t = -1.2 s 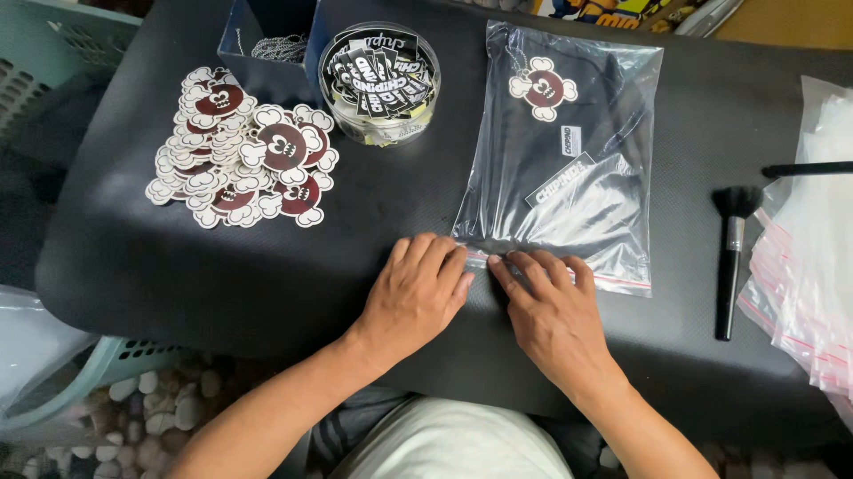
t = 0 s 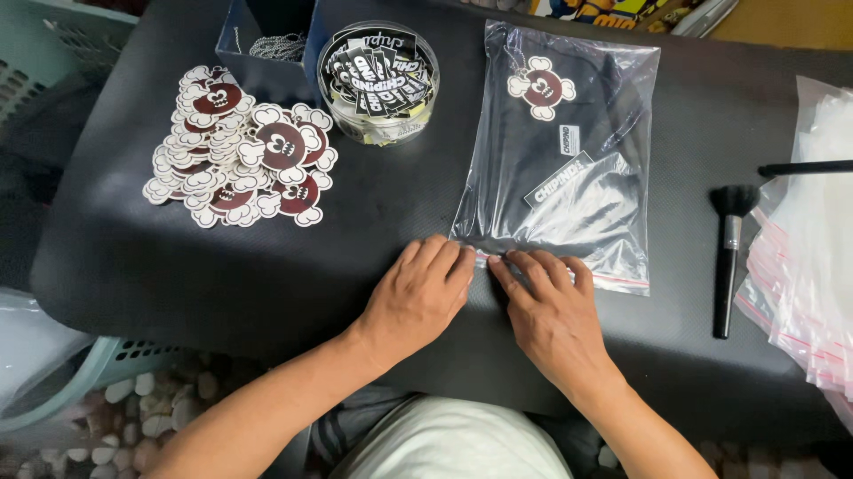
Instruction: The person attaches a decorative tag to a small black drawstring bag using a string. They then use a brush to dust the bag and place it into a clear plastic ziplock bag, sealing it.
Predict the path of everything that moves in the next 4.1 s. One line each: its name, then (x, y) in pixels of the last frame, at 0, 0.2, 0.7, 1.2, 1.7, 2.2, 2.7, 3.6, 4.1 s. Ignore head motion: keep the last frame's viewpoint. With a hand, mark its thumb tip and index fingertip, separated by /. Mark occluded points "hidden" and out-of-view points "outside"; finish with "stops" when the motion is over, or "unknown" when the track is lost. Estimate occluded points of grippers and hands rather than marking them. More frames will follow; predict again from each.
left hand: (468, 272)/(467, 255) (469, 274)/(473, 255) (484, 279)/(470, 260) (494, 285)/(482, 262) (491, 282)/(481, 266) (497, 283)/(492, 266) (499, 284)/(498, 264) (522, 288)/(510, 270) (533, 292)/(521, 267)
right hand: (515, 289)/(492, 260) (517, 289)/(493, 262) (518, 290)/(494, 261) (516, 290)/(497, 263) (529, 291)/(519, 266) (529, 292)/(518, 267) (530, 290)/(521, 263) (538, 295)/(528, 268) (541, 293)/(540, 269)

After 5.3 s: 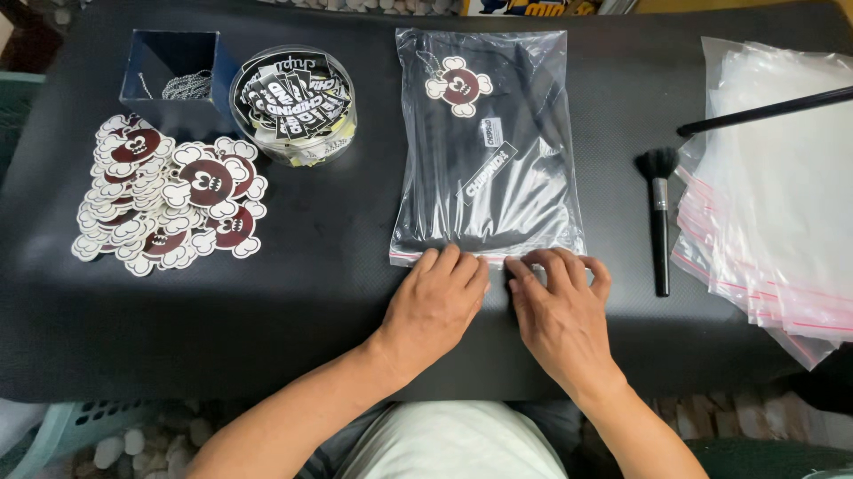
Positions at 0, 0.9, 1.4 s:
left hand: (487, 283)/(481, 263) (486, 291)/(480, 256) (443, 283)/(416, 266)
right hand: (514, 281)/(512, 261) (536, 282)/(543, 262) (554, 280)/(558, 263)

